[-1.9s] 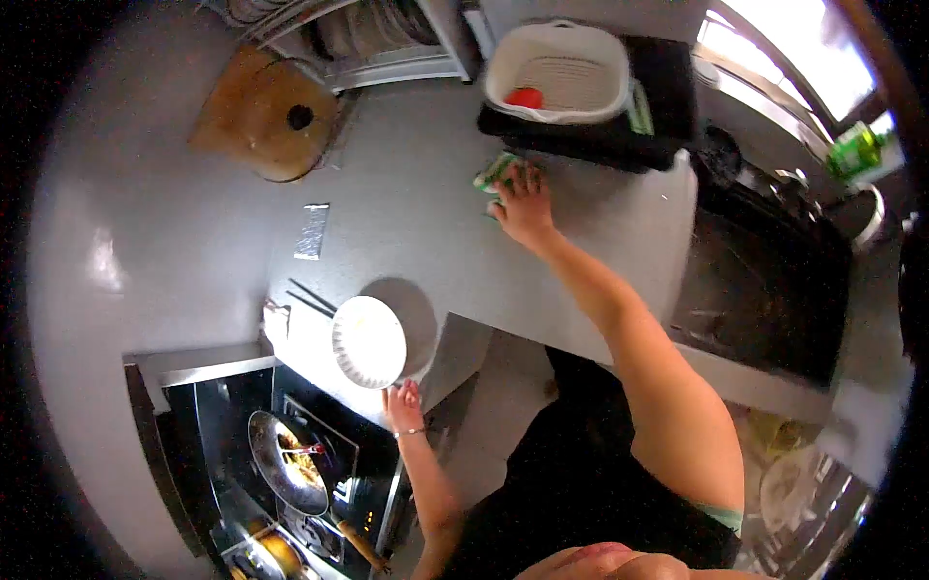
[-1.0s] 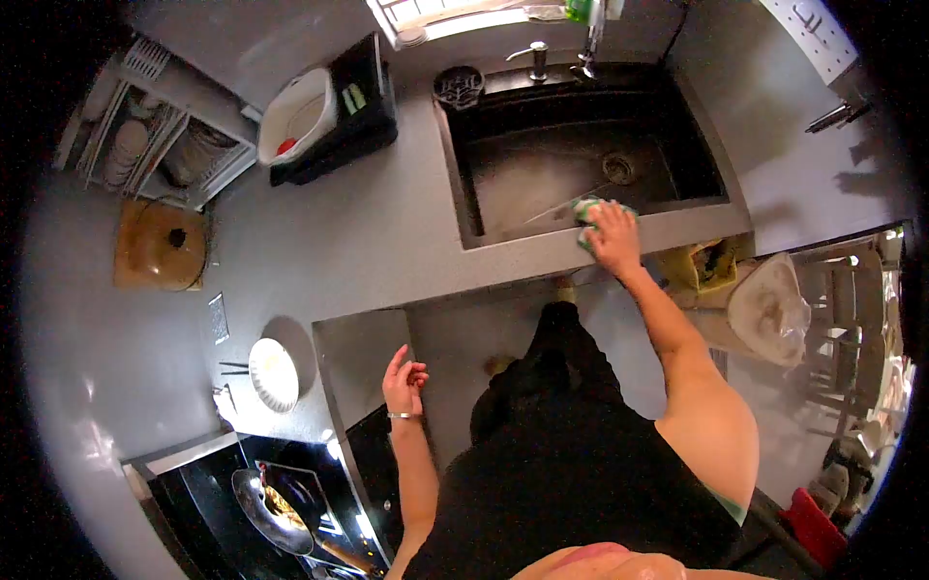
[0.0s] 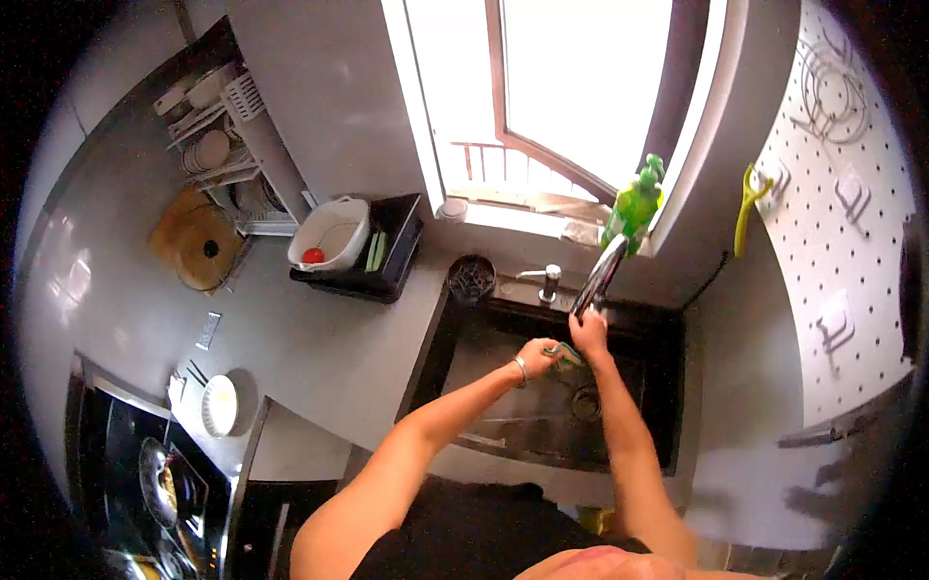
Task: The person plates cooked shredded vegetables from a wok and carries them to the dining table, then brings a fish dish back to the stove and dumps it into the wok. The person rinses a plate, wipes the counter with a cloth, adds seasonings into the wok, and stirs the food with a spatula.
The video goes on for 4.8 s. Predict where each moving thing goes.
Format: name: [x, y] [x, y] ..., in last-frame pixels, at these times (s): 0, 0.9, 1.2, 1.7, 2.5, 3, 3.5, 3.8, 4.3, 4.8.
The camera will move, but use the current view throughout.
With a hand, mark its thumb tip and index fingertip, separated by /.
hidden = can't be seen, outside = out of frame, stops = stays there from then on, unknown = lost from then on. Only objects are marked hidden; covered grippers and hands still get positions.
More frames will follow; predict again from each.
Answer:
green and white striped cloth: [565, 355] [532, 346] [510, 364] [518, 372] [534, 364] [538, 358] [516, 362] [523, 374] [519, 410] [478, 403]
left hand: [563, 354]/[562, 351] [530, 356]/[535, 356] [518, 343]/[535, 352] [523, 343]/[538, 358] [550, 374]/[552, 378] [543, 344]/[554, 354] [518, 356]/[534, 360] [547, 389]/[546, 391] [520, 421]/[519, 404] [494, 411]/[475, 401]
right hand: [572, 315]/[579, 315] [538, 338]/[541, 337] [513, 356]/[515, 354] [517, 372]/[519, 366] [529, 347]/[526, 340] [564, 317]/[565, 319] [549, 331]/[535, 309] [511, 352]/[502, 334] [536, 385]/[525, 380] [520, 392]/[517, 403]

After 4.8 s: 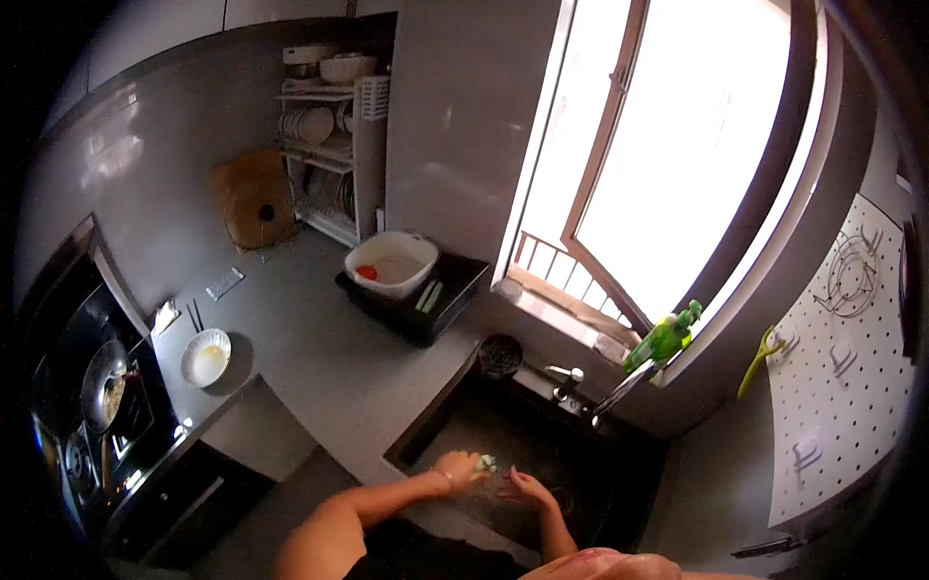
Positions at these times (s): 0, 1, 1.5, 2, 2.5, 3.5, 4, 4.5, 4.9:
green and white striped cloth: [485, 465] [423, 428] [307, 493] [272, 499] [254, 472] [268, 308] stops
left hand: [487, 478]/[471, 464] [359, 477]/[367, 464] [219, 520]/[225, 496] [199, 522]/[193, 512] [180, 445]/[191, 439] [188, 569]/[184, 564] unknown
right hand: [509, 471]/[501, 479] [369, 489]/[366, 471] [245, 525]/[246, 501] [206, 515]/[205, 510] [189, 454]/[191, 445] [168, 501]/[170, 502] [200, 516]/[205, 518] [167, 510]/[172, 512] [206, 529]/[210, 531]

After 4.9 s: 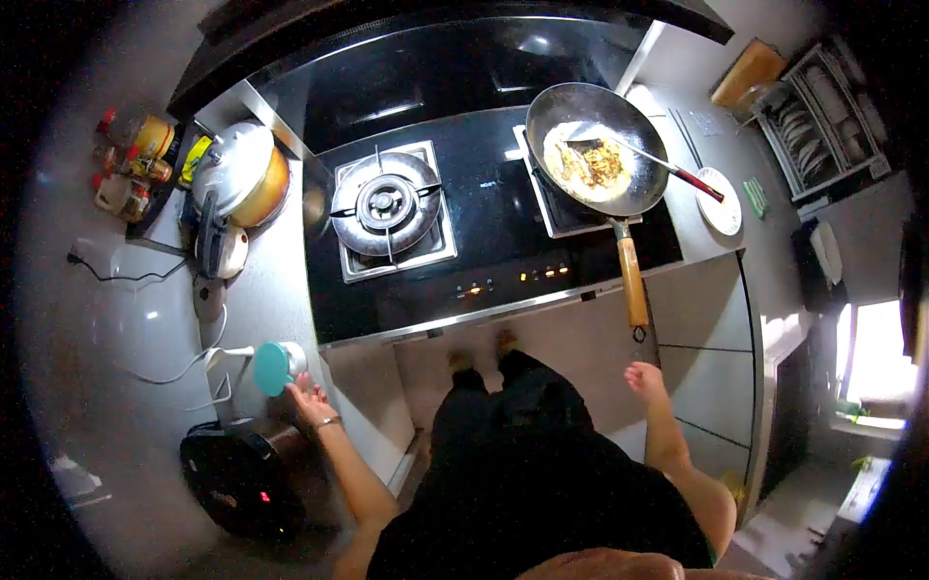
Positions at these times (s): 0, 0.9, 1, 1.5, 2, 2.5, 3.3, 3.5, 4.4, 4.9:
seasoning jar with teal lid: [279, 367] [462, 292] [466, 295] [470, 292] [487, 286] [481, 280] [503, 275] [504, 285] [287, 360] [270, 358]
small metal seasoning spoon: hidden [488, 286] [491, 292] [501, 293] [517, 289] [600, 203] [559, 262] [525, 292] hidden hidden
left hand: [286, 383]/[299, 376] [442, 332]/[443, 323] [446, 334]/[449, 326] [451, 329]/[455, 326] [463, 326]/[468, 318] [464, 312]/[469, 317] [484, 308]/[490, 314] [490, 319]/[495, 323] [295, 379]/[307, 376] [193, 282]/[183, 286]
right hand: [640, 361]/[636, 362] [513, 285]/[507, 275] [512, 291]/[512, 280] [526, 293]/[542, 286] [536, 285]/[556, 284] [627, 198]/[640, 214] [581, 252]/[600, 248] [535, 289]/[545, 277] [614, 208]/[608, 207] [550, 140]/[545, 135]

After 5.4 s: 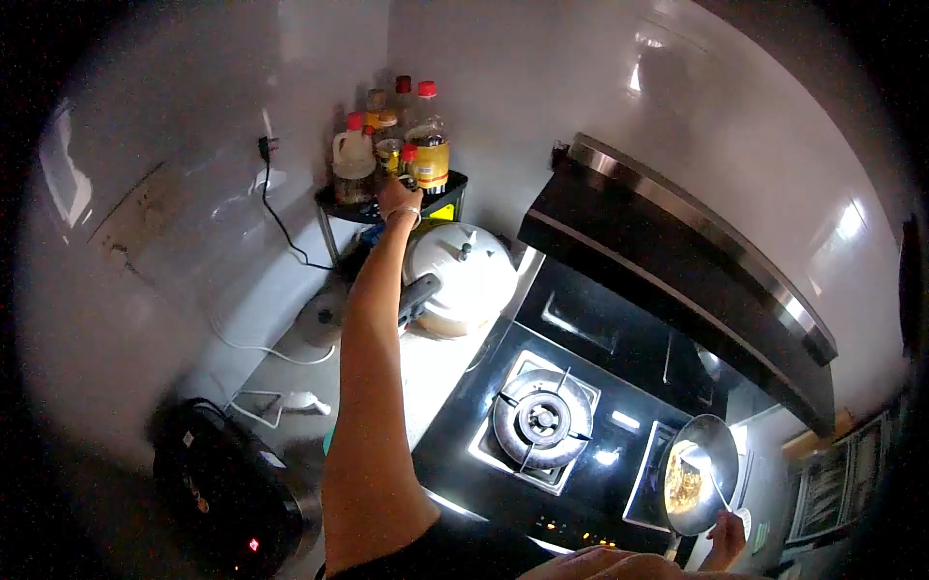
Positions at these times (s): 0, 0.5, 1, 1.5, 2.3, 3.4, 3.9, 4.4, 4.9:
small sauce bottle with red cap: [408, 170] [519, 333] [672, 531] [655, 563] [691, 491] [700, 468] [697, 469] [692, 470] [661, 490]
metal spatula with red handle: [718, 490] [718, 490] [718, 490] [718, 490] [718, 493] [714, 538] [715, 538] [715, 530] [727, 526]
left hand: [422, 187]/[399, 178] [540, 361]/[526, 334] [656, 541]/[664, 520] [635, 570]/[651, 551] [676, 502]/[685, 486] [689, 466]/[698, 459] [687, 469]/[695, 459] [678, 485]/[684, 468] [652, 507]/[656, 489]
right hand: [721, 516]/[718, 518] [700, 491]/[705, 477] [703, 533]/[710, 515] [677, 559]/[688, 551] [731, 530]/[742, 518] [723, 575]/[718, 563] [724, 575]/[717, 564] [722, 564]/[716, 553] [732, 559]/[727, 551]

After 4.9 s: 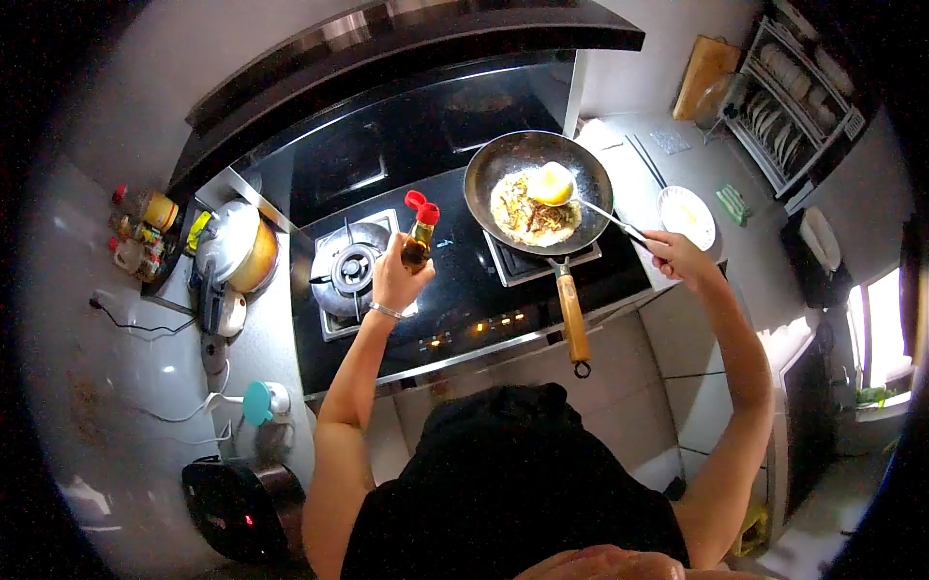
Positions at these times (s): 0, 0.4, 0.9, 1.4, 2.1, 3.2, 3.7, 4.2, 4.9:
small sauce bottle with red cap: [418, 241] [404, 260] [428, 285] [427, 292] [160, 235] stops
metal spatula with red handle: [602, 213] [607, 190] [572, 214] [583, 228] [583, 228] [583, 228] [583, 228] [583, 228] [578, 220]
left hand: [430, 261]/[410, 243] [418, 280]/[400, 263] [453, 310]/[440, 287] [438, 325]/[428, 292] [158, 236]/[154, 230] [175, 234]/[166, 234] [148, 261]/[144, 254] [506, 462]/[528, 446] [545, 337]/[563, 345]
right hand: [650, 244]/[639, 240] [658, 238]/[648, 215] [604, 252]/[595, 230] [405, 289]/[378, 259] [329, 245]/[313, 229] [418, 272]/[417, 269] [465, 336]/[465, 329] [625, 457]/[621, 446] [608, 271]/[615, 237]

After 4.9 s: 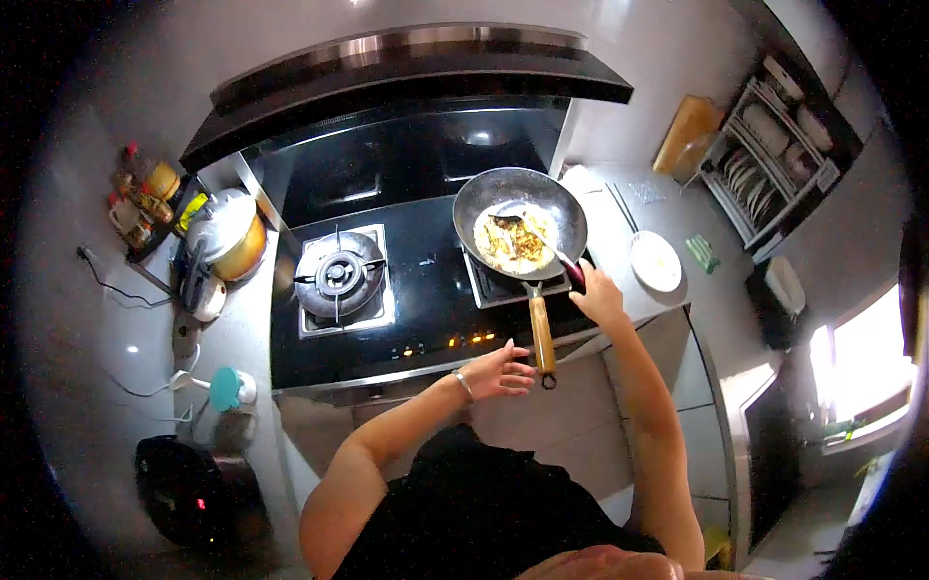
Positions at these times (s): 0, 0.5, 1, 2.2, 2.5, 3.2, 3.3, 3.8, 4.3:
metal spatula with red handle: [552, 248] [560, 253] [597, 262] [584, 268] [572, 261] [588, 241] [601, 238] [580, 228] [558, 232]
left hand: [514, 344]/[530, 356] [534, 322]/[558, 334] [536, 323]/[559, 337] [531, 322]/[554, 336] [529, 320]/[553, 336] [527, 323]/[545, 340] stops
right hand: [576, 292]/[584, 262] [608, 300]/[599, 274] [649, 304]/[640, 279] [647, 294]/[635, 276] [626, 283]/[617, 261] [641, 246]/[628, 237] [652, 234]/[639, 229] [622, 253]/[617, 243] [604, 258]/[589, 241]

